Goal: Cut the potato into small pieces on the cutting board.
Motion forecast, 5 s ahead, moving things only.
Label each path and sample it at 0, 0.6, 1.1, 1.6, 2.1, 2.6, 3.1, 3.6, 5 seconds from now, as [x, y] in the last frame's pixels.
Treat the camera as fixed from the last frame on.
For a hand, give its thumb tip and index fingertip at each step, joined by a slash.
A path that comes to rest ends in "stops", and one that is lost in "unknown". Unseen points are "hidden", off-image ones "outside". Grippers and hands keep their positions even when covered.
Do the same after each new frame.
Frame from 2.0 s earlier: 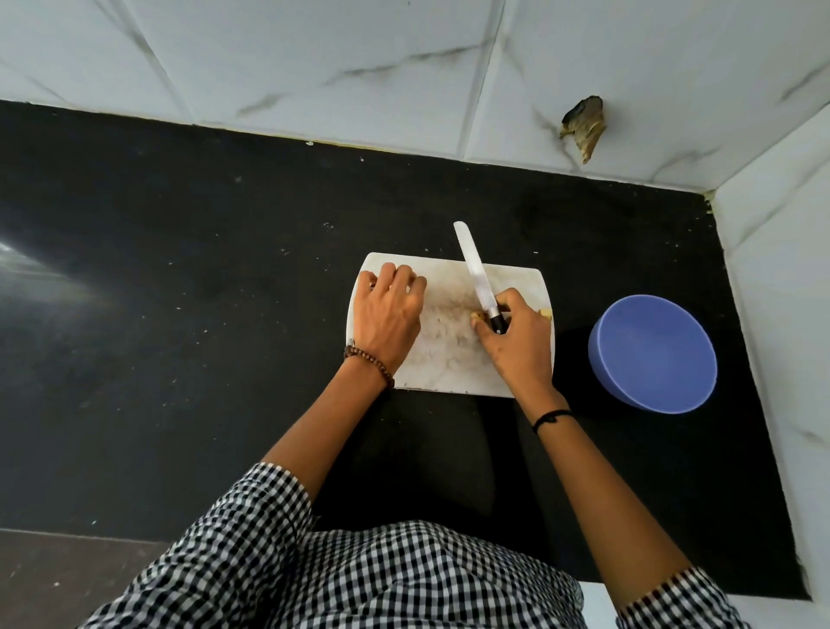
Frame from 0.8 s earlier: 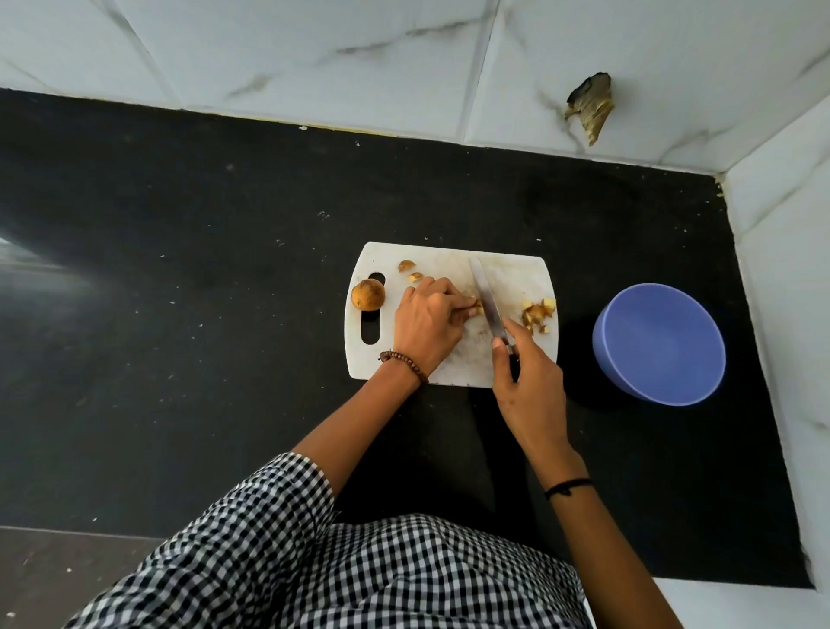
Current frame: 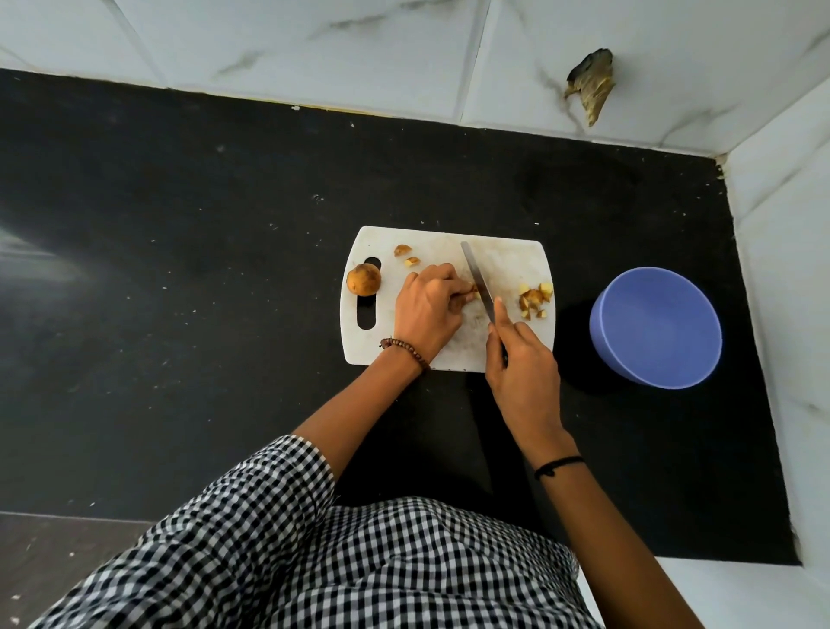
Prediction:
knife with black handle: [490, 309] [480, 298] [505, 346] [528, 351] [528, 323] [516, 316] [508, 309] [497, 310] [497, 343]
left hand: [463, 296]/[468, 289] [464, 295]/[467, 289] [468, 295]/[467, 288] [474, 301]/[470, 285] [476, 290]/[479, 280] [472, 288]/[478, 272] [480, 283]/[475, 271] [480, 279]/[476, 269] [474, 273]/[471, 267]
right hand: [489, 333]/[503, 296] [480, 318]/[492, 285] [510, 366]/[512, 335] [534, 366]/[538, 332] [535, 339]/[543, 309] [521, 332]/[529, 311] [512, 318]/[517, 302] [505, 317]/[506, 304] [503, 358]/[508, 333]

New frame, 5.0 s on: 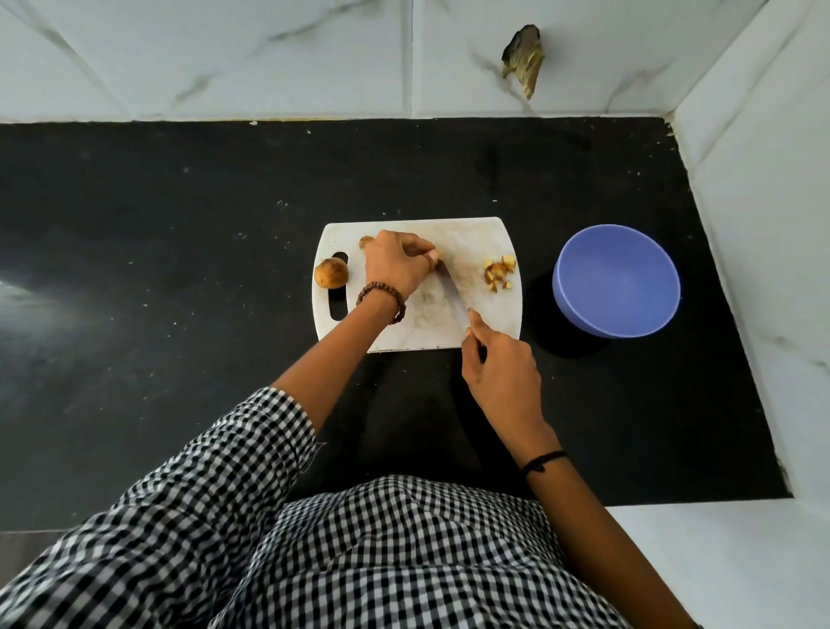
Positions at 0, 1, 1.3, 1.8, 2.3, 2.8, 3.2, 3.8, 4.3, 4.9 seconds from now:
knife with black handle: [463, 316] [436, 307] [449, 306] [473, 306] [491, 306] [435, 273] [436, 279] [453, 300] stops
small potato chunk: [437, 265] [438, 262] [452, 260] [476, 258] [489, 261] [480, 249] stops
small pale potato wedge: [376, 250] [376, 250] [376, 250] [376, 250] [376, 250] [388, 258] [398, 264] [413, 274] [420, 275] [428, 280]
left hand: [435, 254]/[433, 248] [390, 263]/[396, 247] [395, 259]/[398, 246] [406, 261]/[413, 250] [420, 270]/[431, 262] [362, 263]/[367, 260] [384, 256]/[387, 256] [418, 284]/[415, 257] [432, 284]/[425, 264] [433, 296]/[426, 273]
right hand: [469, 329]/[474, 306] [436, 318]/[443, 318] [446, 316]/[454, 311] [469, 315]/[478, 313] [486, 316]/[493, 316] [428, 280]/[437, 283] [433, 292]/[439, 291] [449, 311]/[455, 309] stops

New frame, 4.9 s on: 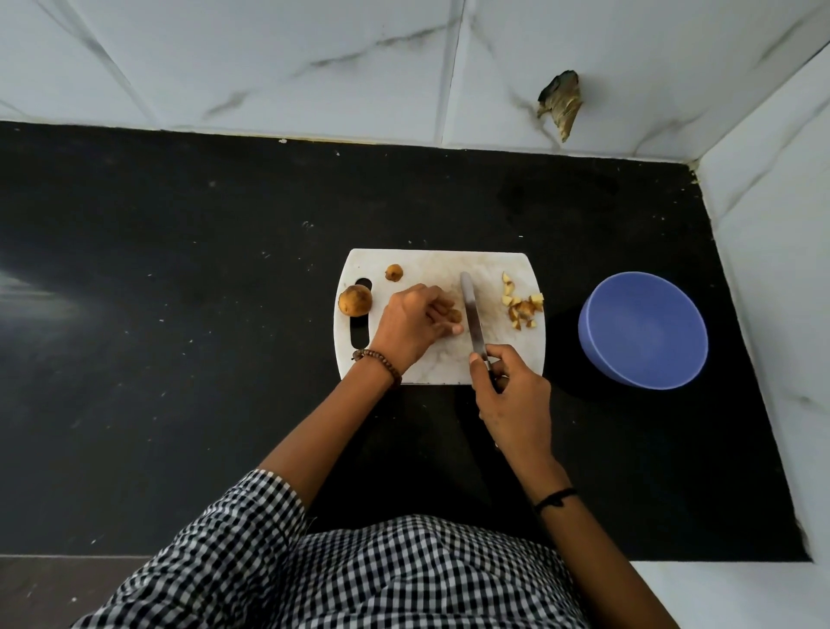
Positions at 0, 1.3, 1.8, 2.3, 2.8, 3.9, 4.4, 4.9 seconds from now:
knife with black handle: [477, 341] [471, 351] [466, 353] [459, 343] [471, 380] [462, 304] [520, 302] [451, 279]
small pale potato wedge: [453, 313] [455, 315] [454, 315] [452, 317] [454, 318] [450, 322] [507, 316] hidden
brown-skinned potato slice: [394, 272] [394, 272] [394, 272] [394, 272] [394, 272] [394, 272] [394, 272] [415, 286]
left hand: [458, 330]/[451, 306] [451, 313]/[450, 306] [447, 313]/[452, 306] [448, 313]/[450, 309] [449, 311]/[448, 307] [439, 318]/[451, 308] [501, 312]/[506, 302] [409, 273]/[406, 257]
right hand: [474, 354]/[477, 351] [472, 366]/[466, 382] [467, 368]/[462, 386] [453, 351]/[454, 360] [470, 393]/[470, 401] [456, 321]/[459, 316] [508, 318]/[517, 304] [444, 294]/[451, 294]

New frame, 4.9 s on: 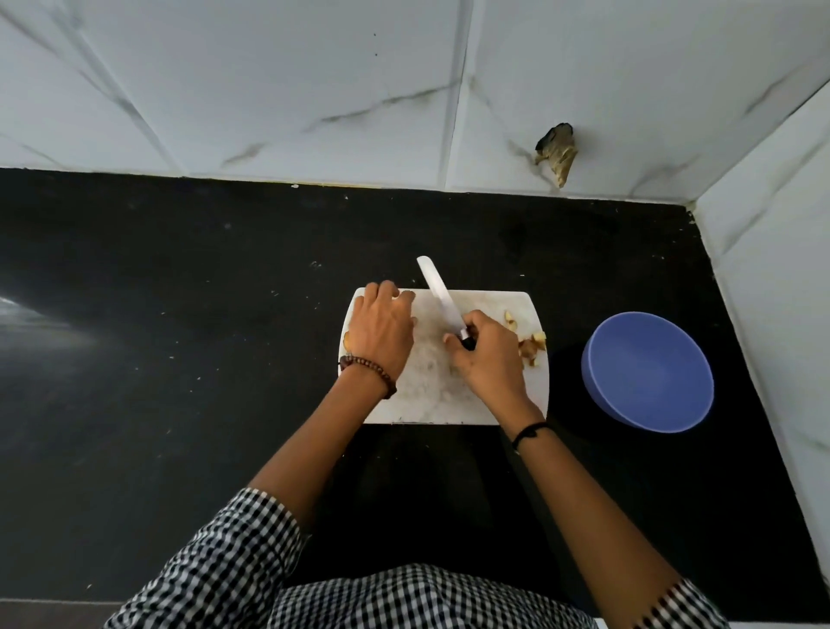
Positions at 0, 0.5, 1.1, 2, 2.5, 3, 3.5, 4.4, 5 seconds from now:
knife with black handle: [453, 318] [485, 325] [470, 359] [461, 370] [457, 358] [480, 415] [492, 386] [476, 367] [462, 363]
brown-skinned potato slice: [418, 325] [439, 339] [446, 351] [448, 350] [448, 350] [449, 352] [453, 348] stops
left hand: [412, 312]/[409, 296] [452, 348]/[450, 331] [449, 352]/[453, 342] [443, 351]/[447, 343] [442, 352]/[447, 346] [446, 352]/[449, 347] [418, 334]/[424, 325] [449, 351]/[452, 340] [451, 341]/[452, 344]
right hand: [446, 332]/[453, 333] [477, 339]/[483, 341] [474, 371]/[470, 366] [458, 402]/[470, 357] [455, 380]/[465, 339] [485, 440]/[484, 395] [481, 393]/[488, 399] [476, 373]/[471, 374] [459, 381]/[471, 354]

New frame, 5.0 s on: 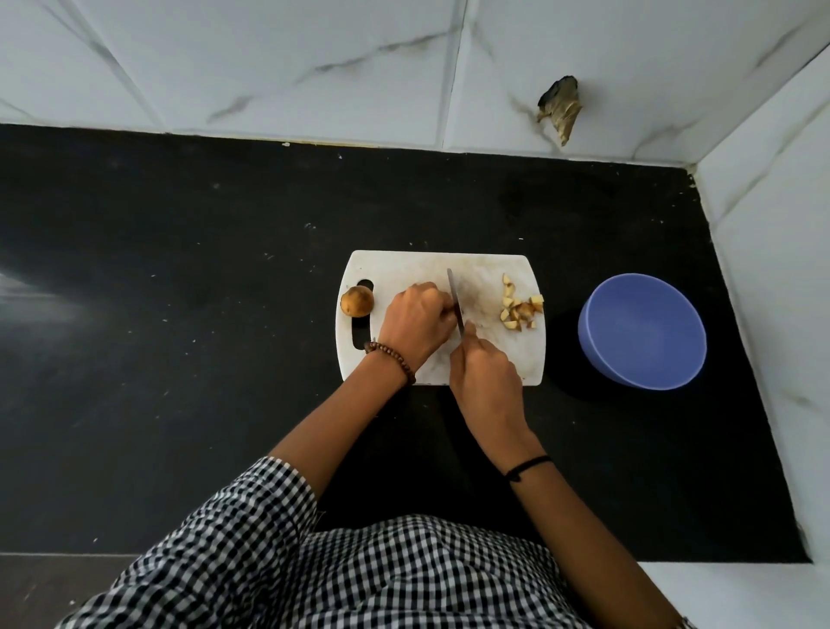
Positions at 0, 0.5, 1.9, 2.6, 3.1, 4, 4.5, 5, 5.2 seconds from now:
knife with black handle: [460, 326] [462, 338] [475, 290] [503, 297] [460, 295] [475, 317] [461, 321] [457, 315] [454, 313]
left hand: [449, 304]/[450, 307] [448, 305]/[449, 311] [439, 298]/[443, 277] [421, 297]/[435, 286] [403, 300]/[419, 288] [446, 309]/[445, 301] [438, 312]/[440, 315] [439, 307]/[442, 308] [441, 303]/[444, 304]
right hand: [457, 343]/[469, 317] [461, 358]/[469, 330] [467, 294]/[474, 296] [492, 300]/[502, 295] [451, 303]/[457, 311] [472, 325]/[471, 326] [461, 340]/[467, 300] [453, 338]/[469, 297] [454, 335]/[467, 294]

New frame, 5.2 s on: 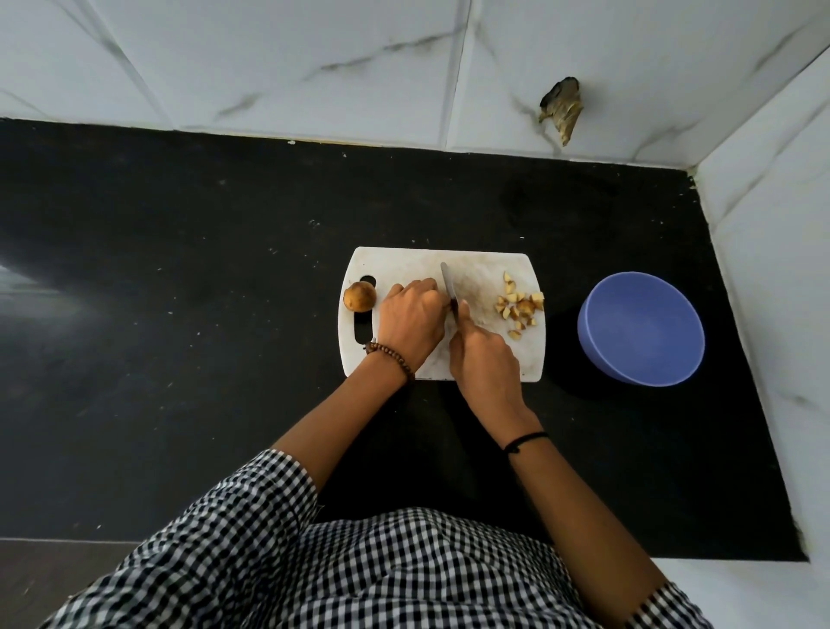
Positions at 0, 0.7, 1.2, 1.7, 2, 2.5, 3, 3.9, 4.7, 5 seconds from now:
knife with black handle: [455, 309] [468, 345] [483, 364] [459, 289] [468, 290] [477, 296] [490, 297] [464, 339] [485, 336] [484, 324]
whole small brown potato: [359, 297] [359, 297] [359, 297] [359, 297] [359, 297] [359, 297] [359, 297] [378, 293] [450, 301] [449, 304]
left hand: [442, 299]/[445, 300] [443, 301]/[446, 293] [441, 306]/[443, 302] [433, 311]/[440, 294] [447, 308]/[458, 293] [454, 308]/[464, 290] [452, 319]/[464, 310] [381, 306]/[375, 284] [454, 317]/[445, 285] [452, 319]/[442, 289]
right hand: [455, 330]/[468, 290] [469, 365]/[477, 322] [481, 374]/[488, 350] [454, 316]/[461, 299] [466, 314]/[469, 302] [468, 307]/[477, 302] [480, 319]/[491, 305] [463, 358]/[470, 352] [485, 352]/[485, 353] [482, 344]/[484, 350]

